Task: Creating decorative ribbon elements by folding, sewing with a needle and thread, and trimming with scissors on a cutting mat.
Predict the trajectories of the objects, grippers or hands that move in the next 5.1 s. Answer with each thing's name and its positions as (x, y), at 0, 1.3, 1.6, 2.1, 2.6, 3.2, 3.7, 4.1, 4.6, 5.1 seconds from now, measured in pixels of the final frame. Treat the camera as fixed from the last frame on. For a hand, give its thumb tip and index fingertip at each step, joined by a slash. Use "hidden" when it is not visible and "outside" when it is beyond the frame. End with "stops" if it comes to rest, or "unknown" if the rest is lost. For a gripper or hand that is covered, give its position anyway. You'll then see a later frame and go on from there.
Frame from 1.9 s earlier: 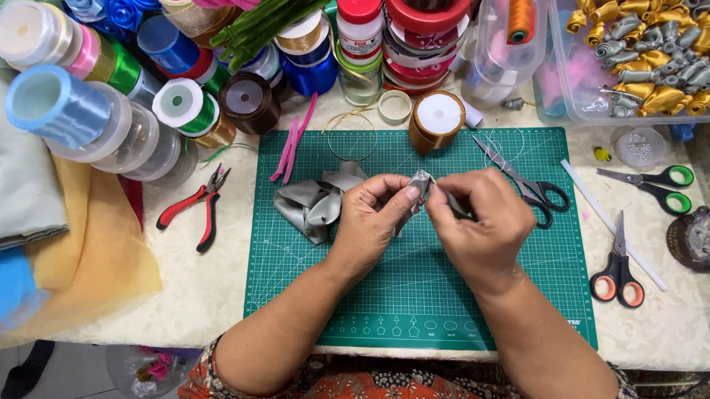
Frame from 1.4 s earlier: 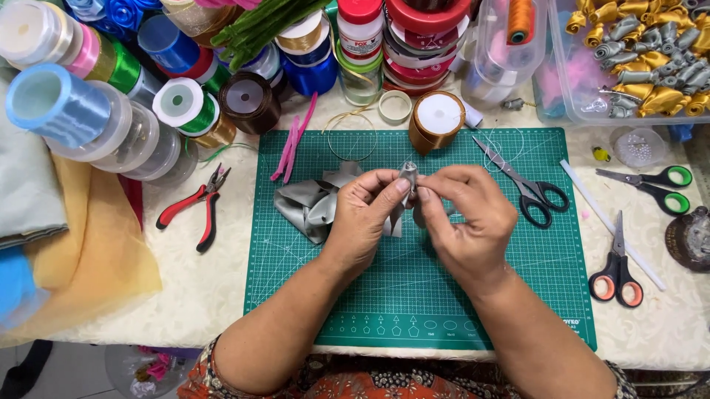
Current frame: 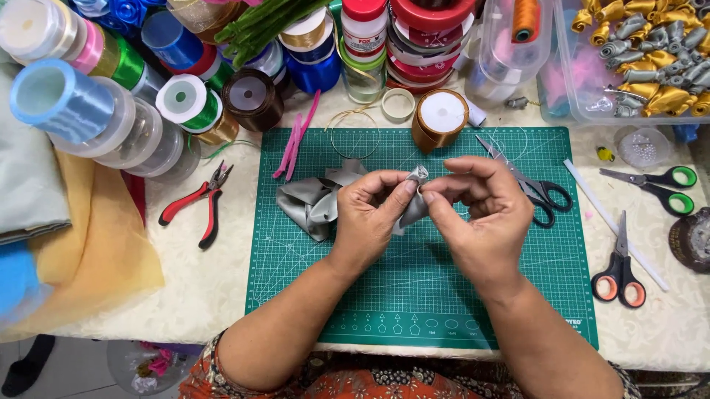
gray satin ribbon rosebud: (415, 191) (424, 195) (424, 198) (421, 195) (400, 181) (399, 191) (400, 193) (409, 190) (425, 196) (428, 196)
needle with white thread: hidden hidden hidden hidden (474, 196) (466, 180) (468, 177) (432, 189) stops
left hand: (414, 181)/(418, 177) (427, 195)/(433, 190) (424, 196)/(432, 190) (423, 190)/(429, 182) (401, 173)/(407, 159) (402, 181)/(405, 177) (401, 189)/(405, 181) (412, 190)/(414, 181) (423, 198)/(426, 190) (427, 197)/(430, 190)
right hand: (425, 192)/(445, 162) (431, 192)/(448, 155) (442, 189)/(435, 179) (465, 167)/(453, 159) (525, 144)/(520, 142) (470, 113)/(472, 114) (489, 128)/(469, 111) (453, 167)/(431, 168) (422, 197)/(429, 181) (424, 194)/(432, 181)

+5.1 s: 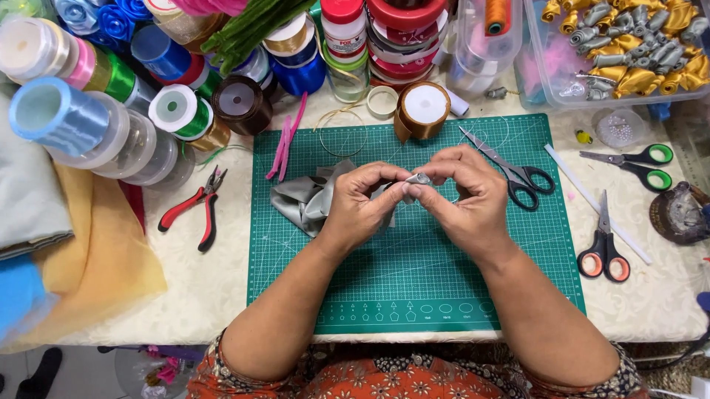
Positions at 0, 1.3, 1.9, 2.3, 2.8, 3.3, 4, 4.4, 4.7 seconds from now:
gray satin ribbon rosebud: (414, 185) (409, 187) (410, 189) (397, 176) (399, 177) (401, 178) (403, 187) (403, 187) (408, 189)
left hand: (413, 186)/(416, 180) (406, 177)/(405, 178) (416, 195)/(416, 186) (399, 173)/(403, 170) (397, 172)/(403, 173) (401, 176)/(407, 179) (404, 183)/(410, 188) (404, 183)/(407, 190) (410, 184)/(413, 190)
right hand: (410, 183)/(417, 170) (417, 183)/(414, 177) (417, 185)/(416, 181) (430, 182)/(425, 178) (420, 176)/(412, 173) (420, 178)/(410, 175) (418, 183)/(413, 183) (418, 188)/(418, 177) (419, 188)/(430, 176)

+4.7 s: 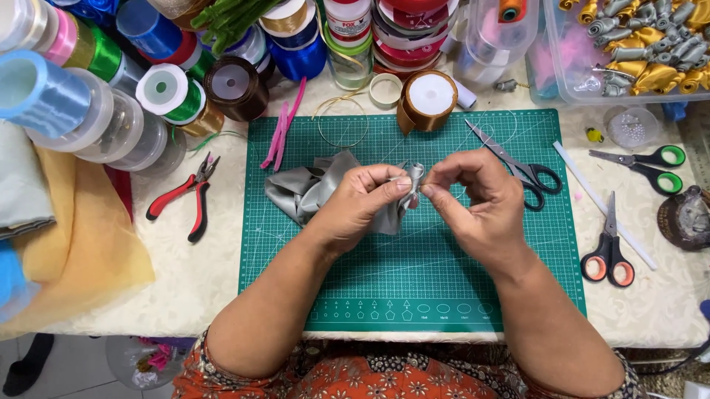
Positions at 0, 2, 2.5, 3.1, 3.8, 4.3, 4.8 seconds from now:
gray satin ribbon rosebud: (410, 185) (268, 130) (264, 131) (392, 179) (406, 192) stops
needle with white thread: (422, 186) hidden hidden (445, 250) (413, 198) stops
left hand: (413, 180)/(415, 187) (252, 97)/(258, 98) (248, 96)/(254, 98) (386, 171)/(393, 178) (405, 184)/(410, 190) (405, 185)/(409, 191) (406, 187)/(410, 197)

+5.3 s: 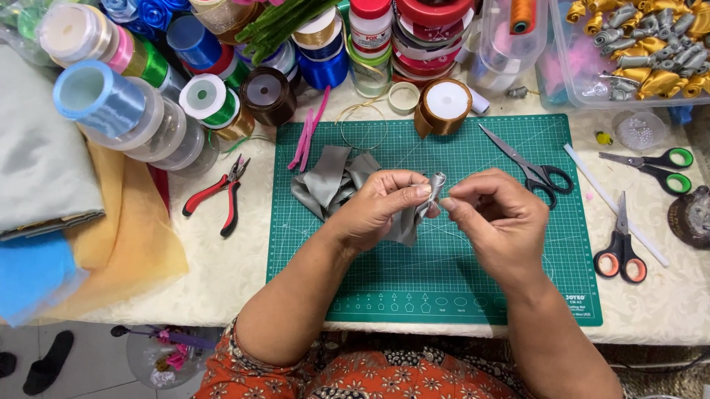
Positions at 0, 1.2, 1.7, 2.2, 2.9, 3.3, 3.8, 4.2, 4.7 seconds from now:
gray satin ribbon rosebud: (430, 194) (305, 110) (290, 114) (374, 136) (405, 160) (427, 191) (399, 181) (414, 164) (420, 163)
needle with white thread: (439, 201) hidden (458, 172) (426, 198) (417, 168) (427, 181) (412, 178) (422, 166) (429, 163)
left hand: (430, 189)/(435, 195) (308, 108)/(309, 107) (300, 106)/(299, 105) (382, 137)/(383, 140) (407, 159)/(409, 163) (431, 195)/(429, 198) (414, 177)/(416, 177) (417, 161)/(417, 162) (422, 163)/(420, 160)

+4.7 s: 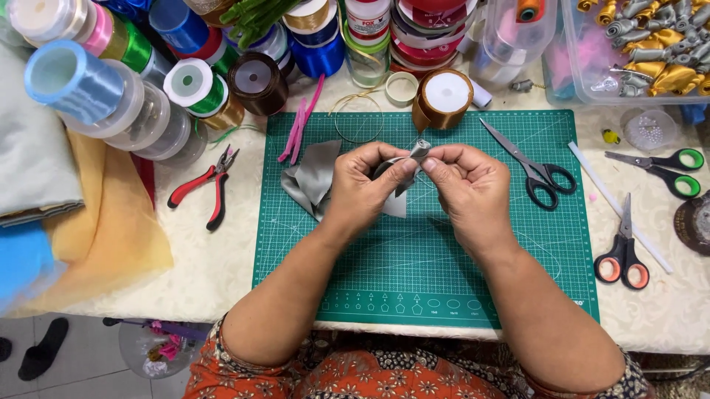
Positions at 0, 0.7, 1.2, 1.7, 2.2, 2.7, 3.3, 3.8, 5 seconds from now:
gray satin ribbon rosebud: (415, 160) (413, 163) (404, 157) (397, 154) (413, 195) (402, 160) (414, 213) (393, 157) (230, 118)
needle with white thread: (425, 161) (422, 161) (415, 164) (408, 167) (415, 173) (409, 172) (409, 172) (402, 166) hidden
left hand: (417, 160)/(415, 157) (415, 157)/(415, 158) (400, 149)/(399, 152) (392, 144)/(393, 146) (416, 197)/(416, 192) (398, 156)/(399, 150) (411, 215)/(417, 215) (389, 150)/(390, 147) (212, 90)/(210, 95)
right hand: (425, 159)/(424, 156) (420, 158)/(418, 150) (420, 166)/(417, 160) (420, 171)/(415, 165) (422, 160)/(412, 161) (417, 171)/(409, 185) (421, 167)/(408, 178) (414, 167)/(396, 173) unknown

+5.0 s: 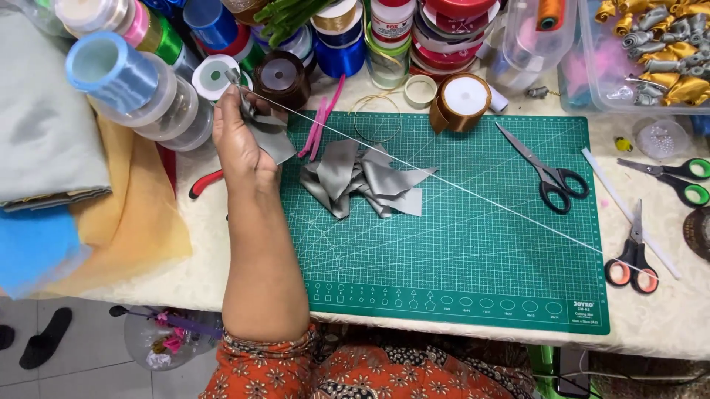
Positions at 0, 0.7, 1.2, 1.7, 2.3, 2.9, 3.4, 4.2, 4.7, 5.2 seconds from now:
gray satin ribbon rosebud: (255, 114) (277, 128) (369, 149) (429, 160) (430, 159) (435, 163) (441, 168) (425, 177) (338, 102) (298, 109)
needle with white thread: hidden hidden (460, 194) (436, 165) (436, 165) (438, 168) (438, 168) (446, 170) (464, 181) (481, 193)
left hand: (240, 86)/(238, 91) (261, 85)/(258, 94) (377, 124)/(377, 120) (424, 153)/(423, 150) (426, 154)/(427, 152) (429, 162)/(431, 157) (436, 167)/(435, 164) (440, 175)/(443, 168) (337, 108)/(338, 102) (313, 97)/(315, 100)

